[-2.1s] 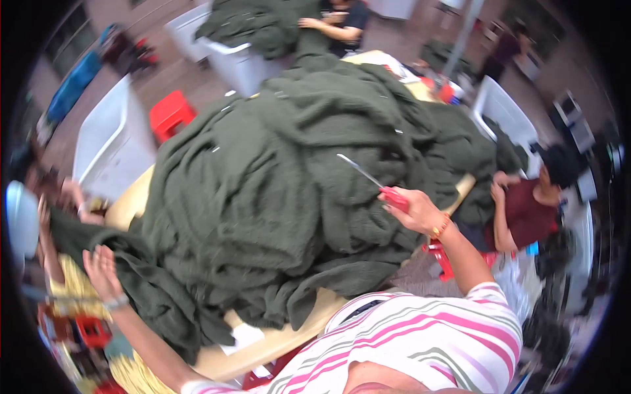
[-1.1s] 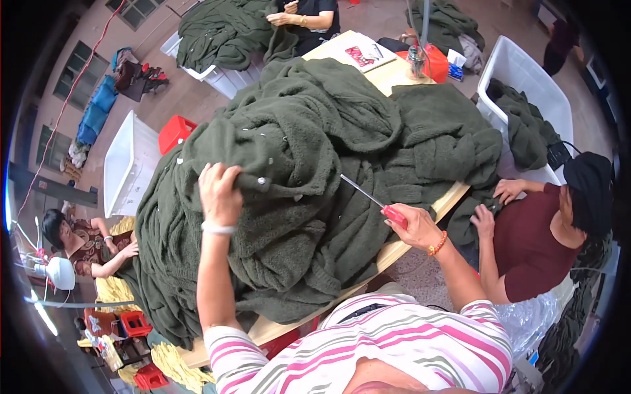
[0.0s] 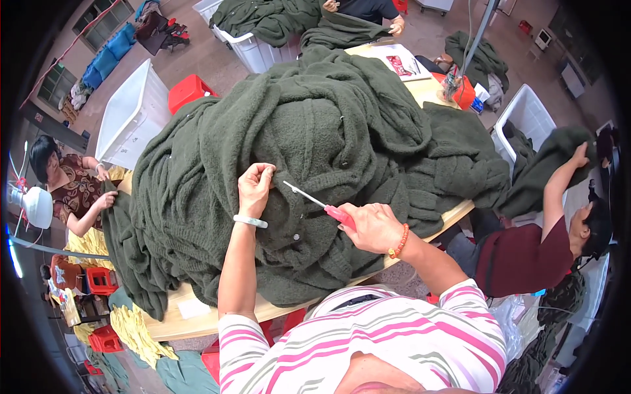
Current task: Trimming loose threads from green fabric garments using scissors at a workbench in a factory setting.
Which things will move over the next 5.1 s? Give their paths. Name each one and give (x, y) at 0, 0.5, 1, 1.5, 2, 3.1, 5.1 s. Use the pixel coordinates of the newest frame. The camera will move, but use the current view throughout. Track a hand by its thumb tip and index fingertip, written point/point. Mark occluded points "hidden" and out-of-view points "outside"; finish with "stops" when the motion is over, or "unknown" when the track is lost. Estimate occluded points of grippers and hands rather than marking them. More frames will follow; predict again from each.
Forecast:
red-handled thread trimming tool: (332, 211) (355, 207) (342, 226) (352, 238) (348, 246) (414, 221) (383, 191)
green buttoned cardigan: (286, 158) (287, 155) (278, 156) (275, 160) (270, 160) (275, 154) hidden
left hand: (273, 167)/(275, 168) (296, 189)/(290, 175) (286, 187)/(283, 187) (295, 213)/(292, 208) (288, 219)/(284, 213) (339, 161)/(341, 153) (320, 156)/(326, 149)
right hand: (345, 226)/(345, 212) (359, 221)/(359, 209) (357, 238)/(360, 228) (367, 247)/(370, 241) (365, 253)/(368, 247) (415, 231)/(417, 225) (384, 210)/(390, 206)

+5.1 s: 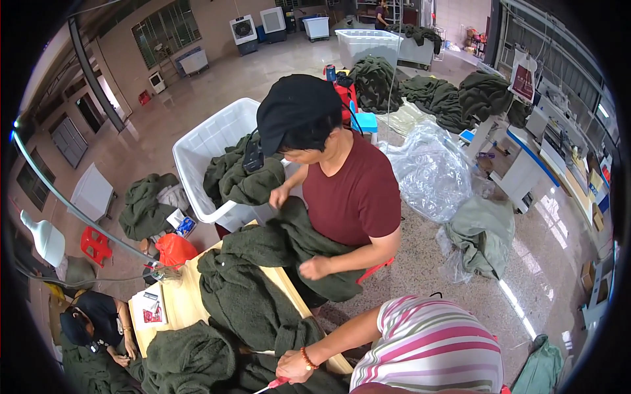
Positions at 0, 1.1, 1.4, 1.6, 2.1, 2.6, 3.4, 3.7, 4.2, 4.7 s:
red-handled thread trimming tool: (276, 383) (279, 371) (263, 378) (256, 382) (255, 387) (249, 377) (256, 368) (255, 379) (256, 377) (281, 378)
right hand: (295, 382)/(291, 375) (292, 372)/(286, 366) (277, 379)/(276, 372) (271, 381)/(269, 374) (270, 381)/(269, 376) (264, 374)/(259, 369) (270, 367)/(268, 361) (267, 372)/(268, 366) (270, 372)/(269, 367) (296, 374)/(294, 368)

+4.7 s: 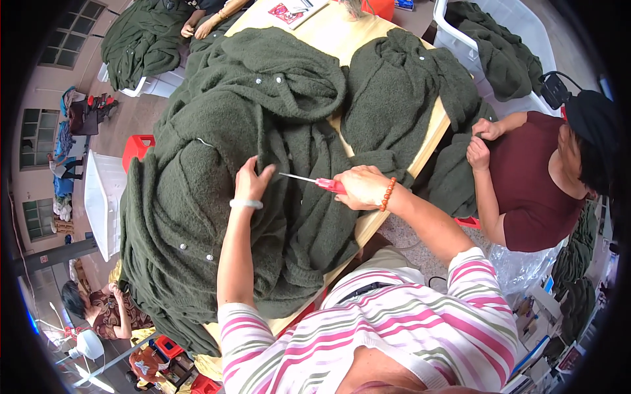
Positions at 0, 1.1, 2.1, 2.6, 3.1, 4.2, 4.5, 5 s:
red-handled thread trimming tool: (323, 183) (332, 214) (389, 146) (408, 122) (419, 170) (310, 208) (299, 234) (304, 252)
green buttoned cardigan: (207, 172) (207, 209) (347, 186) (400, 83) (400, 88) stops
green buttoned cardigan: (284, 74) (284, 74) (284, 74) (272, 74) (272, 75) (190, 228) (187, 232) (192, 211)
left hand: (270, 167)/(259, 156) (167, 270)/(163, 266) (307, 349)/(306, 343) (321, 99)/(316, 101) (305, 92)/(287, 114) (193, 306)/(195, 295) (265, 290)/(235, 288) (225, 253)/(213, 244)
right hand: (340, 198)/(344, 190) (341, 229)/(341, 214) (406, 150)/(373, 139) (408, 132)/(411, 127) (413, 181)/(412, 169) (313, 219)/(302, 208) (303, 246)/(293, 234) (312, 261)/(301, 247)

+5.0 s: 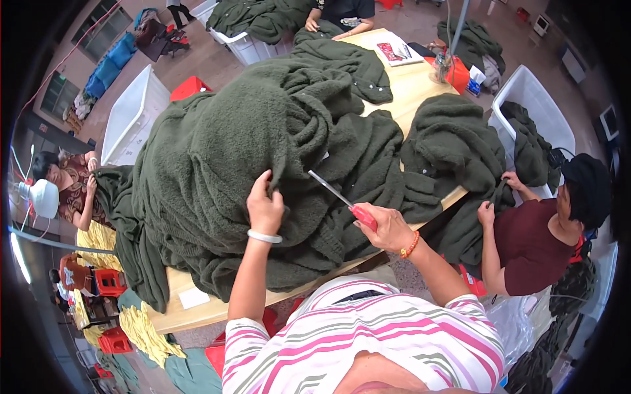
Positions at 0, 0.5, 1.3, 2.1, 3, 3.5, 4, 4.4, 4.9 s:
red-handled thread trimming tool: (357, 211) (327, 214) (349, 199) (319, 193) (337, 230) (364, 203) (350, 200) (377, 179) (365, 180)
green buttoned cardigan: (251, 143) (240, 147) (246, 133) (254, 128) (258, 133) (258, 164) (250, 167) (237, 158) (260, 162)
left hand: (273, 186)/(269, 171) (258, 193)/(260, 186) (275, 156)/(267, 132) (258, 156)/(266, 154) (262, 179)/(267, 173) (323, 243)/(329, 236) (193, 222)/(196, 220) (232, 195)/(235, 184) (272, 195)/(261, 183)
right hand: (360, 222)/(357, 206) (343, 226)/(336, 209) (355, 212)/(351, 195) (339, 206)/(341, 195) (356, 237)/(356, 228) (364, 219)/(359, 203) (352, 216)/(345, 201) (374, 198)/(367, 184) (371, 195)/(363, 178)

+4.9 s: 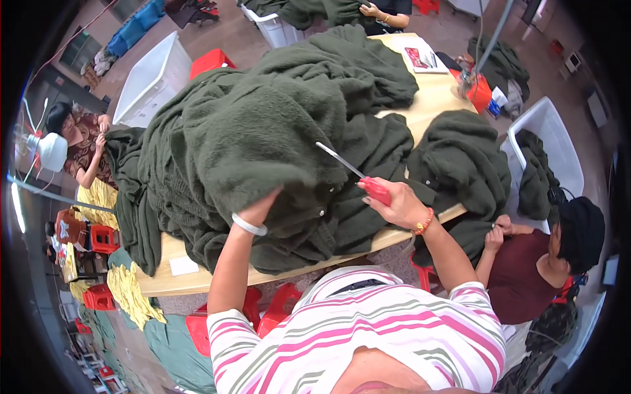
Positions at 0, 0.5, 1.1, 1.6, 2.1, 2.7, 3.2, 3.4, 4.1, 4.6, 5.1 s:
red-handled thread trimming tool: (368, 183) (387, 182) (388, 172) (358, 162) (347, 148) (363, 153) (347, 164) (344, 163) (357, 191) (357, 192) (371, 195)
green buttoned cardigan: (271, 148) (277, 123) (281, 131) (272, 138) (275, 137) (275, 132) (272, 136) (272, 138) (271, 133) (269, 135) (275, 136)
left hand: (277, 181)/(269, 168) (273, 14)/(265, 15) (324, 117)/(314, 102) (266, 110)/(272, 96) (288, 111)/(283, 108) (311, 133)/(311, 122) (291, 129)/(291, 124) (294, 130)/(295, 126) (300, 160)/(302, 154) (302, 157)/(299, 155) (314, 186)/(314, 170)
right hand: (371, 199)/(367, 182) (382, 196)/(382, 182) (387, 187)/(389, 173) (363, 177)/(361, 162) (358, 165)/(360, 156) (371, 172)/(371, 160) (361, 182)/(363, 172) (358, 181)/(363, 176) (371, 204)/(374, 199) (370, 208)/(374, 203) (378, 209)/(380, 202)

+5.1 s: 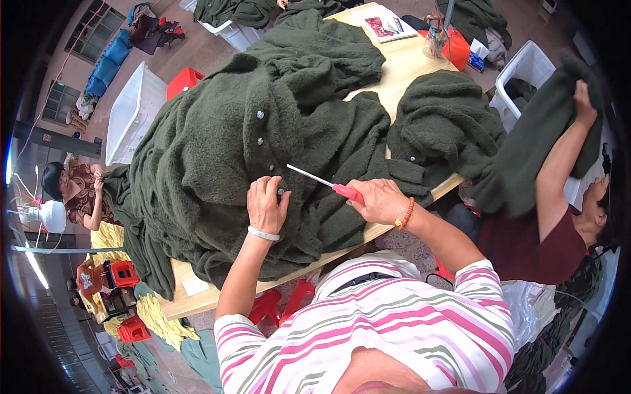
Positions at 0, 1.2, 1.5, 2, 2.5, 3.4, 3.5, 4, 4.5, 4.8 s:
red-handled thread trimming tool: (340, 189) (335, 171) (300, 179) (262, 189) (281, 227) (293, 230) (289, 234) (302, 226) (293, 231) (274, 227)
green buttoned cardigan: (242, 148) (143, 277) (130, 348) (140, 269) (149, 265) stops
green buttoned cardigan: hidden (226, 173) (226, 173) (226, 173) (251, 159) (255, 149) (252, 148) (243, 157) (247, 148) (247, 146)
left hand: (283, 192)/(276, 177) (91, 350)/(76, 353) (81, 350)/(67, 349) (94, 245)/(93, 240) (229, 202)/(224, 199) (243, 204)/(239, 203) (241, 205)/(238, 205) (190, 227)/(188, 227) (220, 209)/(208, 201) (222, 204)/(218, 201)
right hand: (350, 203)/(352, 195) (342, 186)/(336, 173) (306, 191)/(298, 181) (264, 204)/(260, 190) (287, 240)/(286, 227) (306, 240)/(310, 231) (305, 243)/(309, 234) (311, 238)/(311, 227) (302, 241)/(302, 230) (288, 239)/(289, 228)

